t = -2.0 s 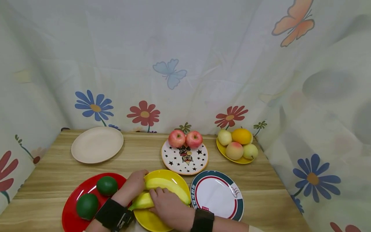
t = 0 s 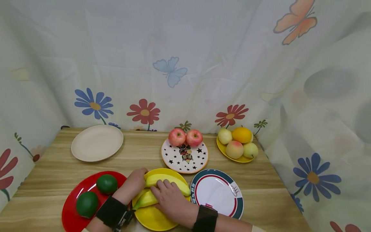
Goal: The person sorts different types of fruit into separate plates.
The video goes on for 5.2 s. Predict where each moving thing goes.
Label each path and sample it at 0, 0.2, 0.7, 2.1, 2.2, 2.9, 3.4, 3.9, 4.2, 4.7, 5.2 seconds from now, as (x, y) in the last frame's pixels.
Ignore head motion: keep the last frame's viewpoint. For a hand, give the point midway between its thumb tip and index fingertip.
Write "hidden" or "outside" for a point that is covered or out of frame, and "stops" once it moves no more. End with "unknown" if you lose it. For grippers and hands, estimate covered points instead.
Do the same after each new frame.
left hand: (152, 176) (152, 176) (152, 175) (155, 166) (156, 165) (171, 153) unknown
right hand: (156, 196) (156, 195) (161, 193) (210, 172) (213, 171) (236, 182) (240, 192) (240, 195) stops

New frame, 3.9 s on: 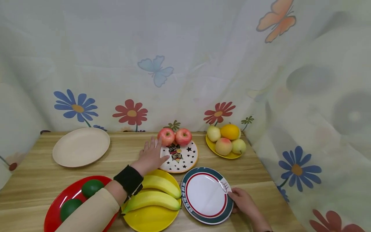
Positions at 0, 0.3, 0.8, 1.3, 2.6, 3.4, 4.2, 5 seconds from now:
red apple: (166, 137) (166, 137) (166, 137) (166, 137) (169, 138) (167, 137) (169, 137) (191, 154)
left hand: (169, 145) (172, 141) (175, 135) (178, 134) (177, 136) (176, 136) (179, 137) (200, 154)

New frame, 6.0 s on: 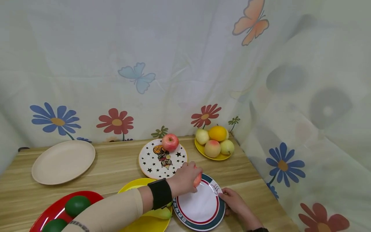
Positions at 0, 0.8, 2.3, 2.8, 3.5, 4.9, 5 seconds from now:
left hand: (203, 179) (204, 186) (192, 146) (184, 139) (184, 138) (181, 151) (180, 151)

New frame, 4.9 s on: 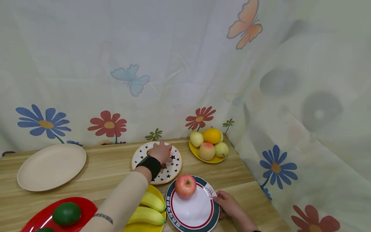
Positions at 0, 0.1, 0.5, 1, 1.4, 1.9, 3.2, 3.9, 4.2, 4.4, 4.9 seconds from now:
red apple: (165, 153) (164, 153) (164, 153) (159, 150) (159, 150) (162, 150) (197, 171) (205, 207) (205, 211) (204, 213) (202, 216)
left hand: (175, 153) (174, 154) (173, 154) (168, 150) (169, 151) (173, 150) (207, 170) (217, 204) (216, 209) (216, 212) (213, 217)

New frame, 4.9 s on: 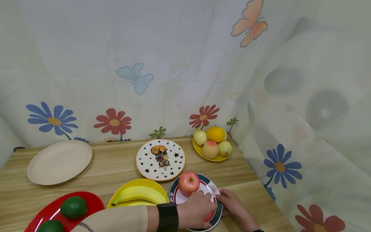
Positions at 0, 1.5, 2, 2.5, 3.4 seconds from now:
left hand: (216, 214) (217, 215) (226, 203) (215, 174) (152, 153)

